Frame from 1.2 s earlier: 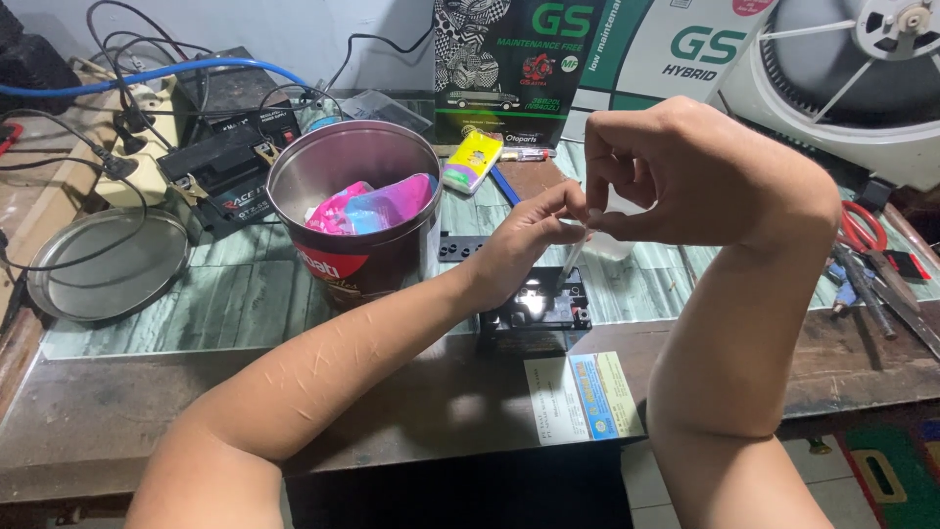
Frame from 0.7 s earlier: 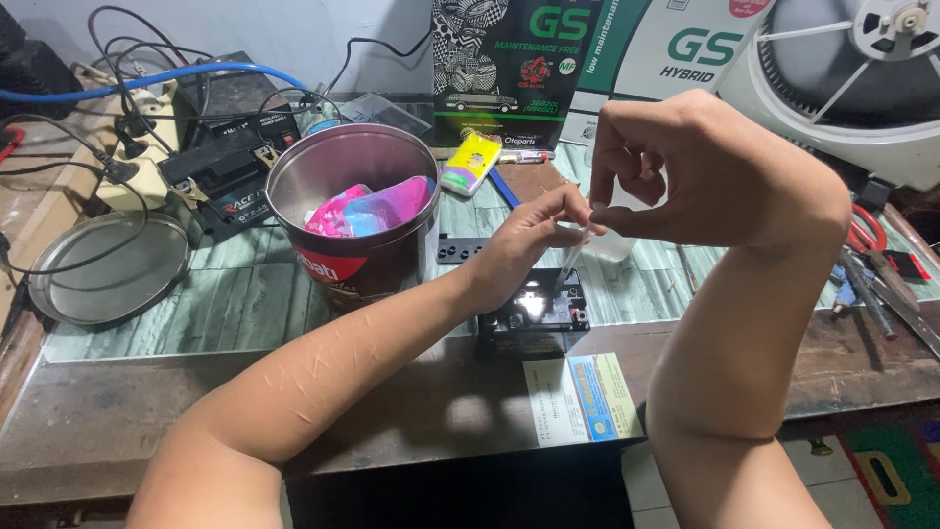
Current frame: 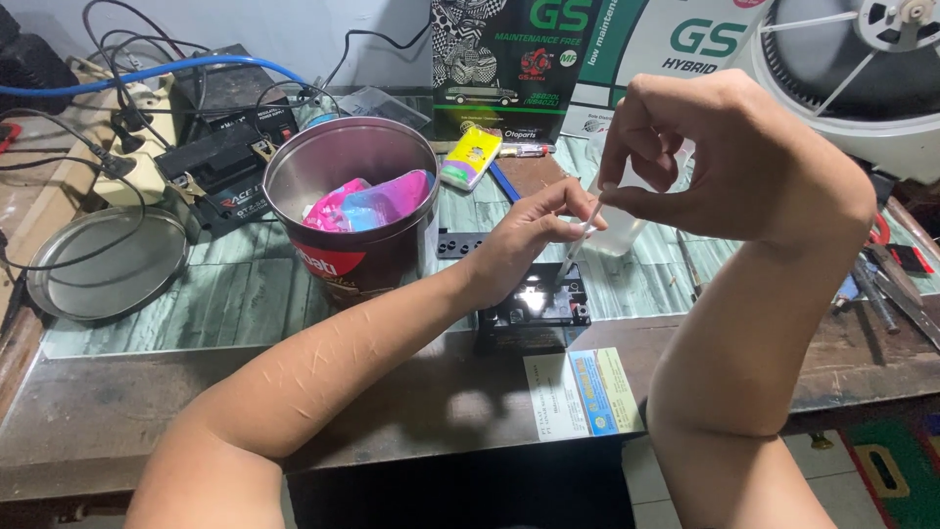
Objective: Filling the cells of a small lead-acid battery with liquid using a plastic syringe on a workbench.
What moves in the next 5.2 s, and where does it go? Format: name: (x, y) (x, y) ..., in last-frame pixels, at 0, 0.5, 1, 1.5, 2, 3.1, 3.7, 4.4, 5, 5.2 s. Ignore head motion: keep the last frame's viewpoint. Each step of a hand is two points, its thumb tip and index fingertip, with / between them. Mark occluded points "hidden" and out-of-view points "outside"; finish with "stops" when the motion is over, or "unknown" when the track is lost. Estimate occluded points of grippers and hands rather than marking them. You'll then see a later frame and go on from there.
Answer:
clear plastic syringe: (582, 238) (583, 234) (588, 231) (589, 230) (589, 235) (583, 219) (809, 47) (746, 35) (520, 128) (510, 138)
left hand: (577, 223)/(587, 227) (576, 226)/(586, 226) (578, 226)/(588, 227) (579, 225)/(586, 228) (572, 237)/(606, 253) (538, 176)/(582, 194) (523, 171)/(551, 189) (602, 340)/(598, 287) (595, 320)/(575, 327) (591, 316)/(574, 326)
right hand: (604, 196)/(637, 174) (616, 175)/(623, 157) (615, 168)/(703, 156) (622, 167)/(710, 150) (613, 172)/(655, 145) (573, 244)/(587, 227) outside outside/(806, 68) (673, 100)/(543, 135) (657, 109)/(533, 140)

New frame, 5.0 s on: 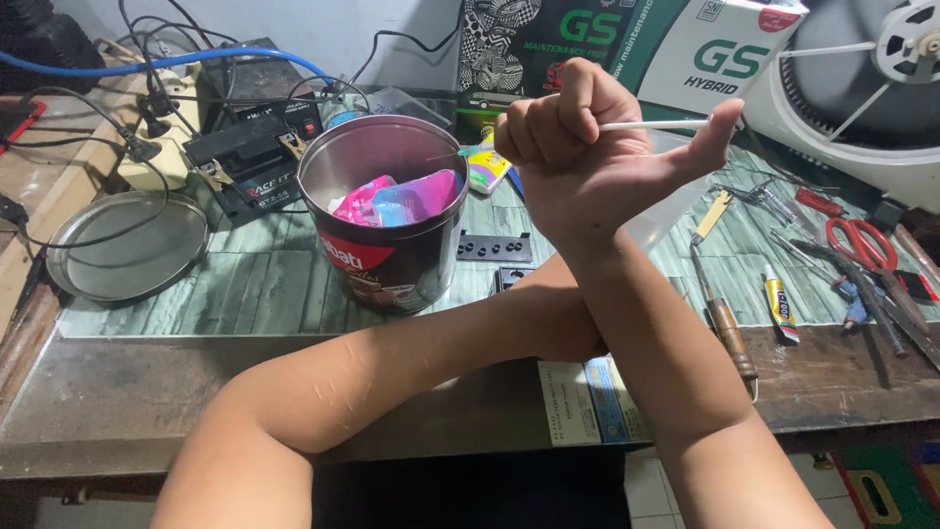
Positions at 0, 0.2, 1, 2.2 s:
clear plastic syringe: (566, 134) (556, 142) (556, 142) (718, 166)
left hand: (609, 329)/(589, 336) (605, 326)/(588, 335) (588, 325)/(581, 341) (565, 191)/(577, 206)
right hand: (726, 114)/(585, 141) (712, 121)/(576, 146) (617, 91)/(594, 115) (741, 86)/(709, 115)

